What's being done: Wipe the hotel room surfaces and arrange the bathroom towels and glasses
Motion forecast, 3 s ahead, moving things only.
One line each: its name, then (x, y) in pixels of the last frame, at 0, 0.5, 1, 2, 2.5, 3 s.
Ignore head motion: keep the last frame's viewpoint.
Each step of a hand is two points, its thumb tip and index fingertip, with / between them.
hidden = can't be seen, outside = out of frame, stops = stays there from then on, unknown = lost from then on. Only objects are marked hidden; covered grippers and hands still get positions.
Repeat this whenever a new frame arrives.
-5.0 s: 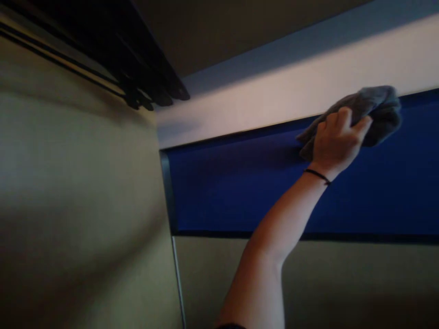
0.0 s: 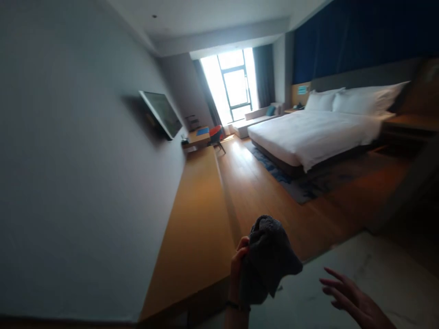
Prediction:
dark grey cleaning cloth: (269, 258) outside outside hidden hidden hidden
left hand: (252, 249)/(250, 245) outside outside unknown
right hand: (342, 284)/(332, 266) outside outside unknown

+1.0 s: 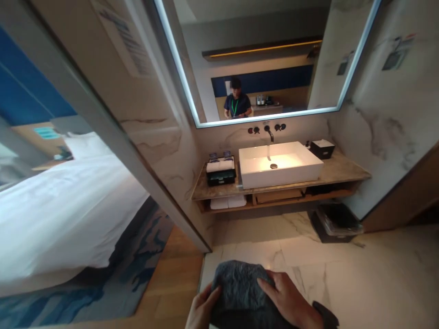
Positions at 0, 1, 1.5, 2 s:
dark grey cleaning cloth: (241, 294) (341, 141) (331, 155) (346, 159)
left hand: (223, 286)/(226, 284) (327, 140)/(325, 139) (338, 156)/(337, 152) (357, 157)/(351, 154)
right hand: (257, 280)/(255, 288) (353, 141)/(353, 142) unknown

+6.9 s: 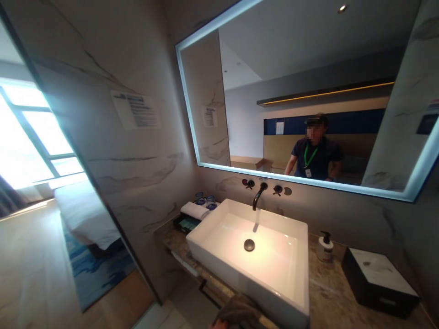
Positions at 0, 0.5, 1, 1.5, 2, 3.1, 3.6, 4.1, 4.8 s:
dark grey cleaning cloth: hidden hidden hidden (154, 197) (158, 183) stops
white hand towel: (200, 213) (200, 213) (200, 213) (200, 213) (198, 214) hidden (202, 214) (192, 214) (185, 194)

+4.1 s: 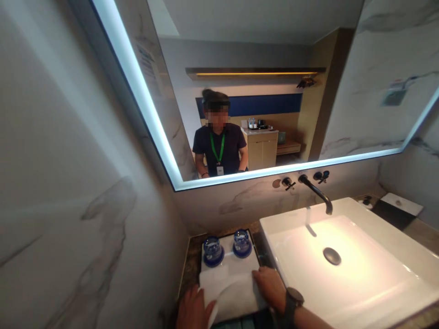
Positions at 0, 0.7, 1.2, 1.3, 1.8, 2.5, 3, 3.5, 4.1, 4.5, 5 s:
white hand towel: (232, 291) (251, 274) (234, 240) (225, 236) (229, 298) (232, 294) (228, 285) (227, 301) (237, 315) (245, 304) (245, 278)
left hand: (208, 300)/(203, 294) (233, 268)/(231, 253) (186, 236)/(191, 234) (173, 232)/(177, 229) (196, 323)/(199, 325) (199, 278)/(198, 278) (193, 284)/(194, 280) (185, 318)/(194, 298) outside outside (246, 326)/(253, 301)
right hand: (260, 279)/(256, 281) (243, 237)/(240, 241) (260, 192)/(260, 194) (263, 192)/(263, 193) (270, 294)/(268, 296) (257, 261)/(256, 254) (262, 260)/(261, 261) (266, 299)/(263, 291) (259, 259)/(255, 256) outside (258, 290)/(257, 298)

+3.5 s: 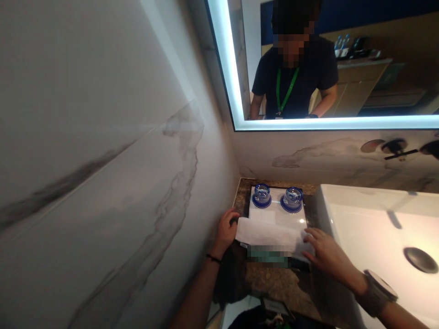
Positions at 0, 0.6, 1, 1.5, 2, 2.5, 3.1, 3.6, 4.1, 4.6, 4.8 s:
white hand towel: (272, 236) (284, 254) (290, 247) (298, 231) (300, 232) (298, 220) (294, 222) stops
white hand towel: (261, 216) (261, 216) (261, 216) (261, 216) (261, 216) (261, 216) (265, 222) (286, 225) (299, 224) (283, 233) (285, 234)
left hand: (234, 227)/(241, 218) (262, 266)/(260, 261) (275, 266)/(270, 256) (284, 258)/(294, 245) (286, 245)/(295, 246) (289, 211)/(289, 206) (258, 219)/(264, 212) (265, 229)/(278, 226) (285, 235)/(280, 212) (244, 219)/(248, 213) (254, 225)/(259, 216)
right hand: (306, 248)/(303, 241) (310, 217)/(305, 213) (307, 283)/(286, 263) (301, 239)/(295, 243) (308, 238)/(304, 235) (304, 232)/(304, 228) (309, 233)/(310, 228) (301, 214)/(280, 219) (308, 215)/(303, 208) (318, 239)/(318, 233) (313, 239)/(319, 226)

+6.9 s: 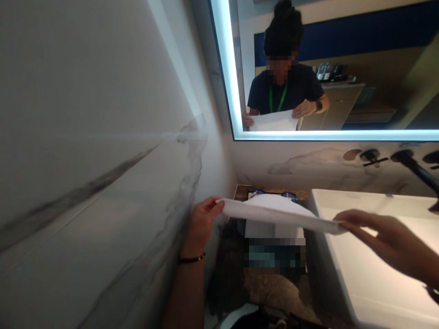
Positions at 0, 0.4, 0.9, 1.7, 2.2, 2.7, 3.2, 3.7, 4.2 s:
white hand towel: (278, 211) (274, 232) (274, 231) (275, 235) (276, 237) (268, 240) (252, 244) (254, 235) (256, 231)
left hand: (226, 202)/(227, 200) (240, 227)/(243, 230) (244, 217)/(246, 210) (238, 222)/(242, 221) (240, 229)/(248, 220) (236, 251)/(240, 248) (245, 275)/(241, 264) (251, 260)/(250, 240) (253, 247)/(260, 240)
right hand: (342, 227)/(333, 223) (309, 241)/(306, 243) (306, 226)/(303, 219) (307, 231)/(303, 229) (302, 235)/(301, 228) (293, 224)/(292, 223) (267, 275)/(248, 264) (257, 238)/(254, 244) (261, 230)/(261, 239)

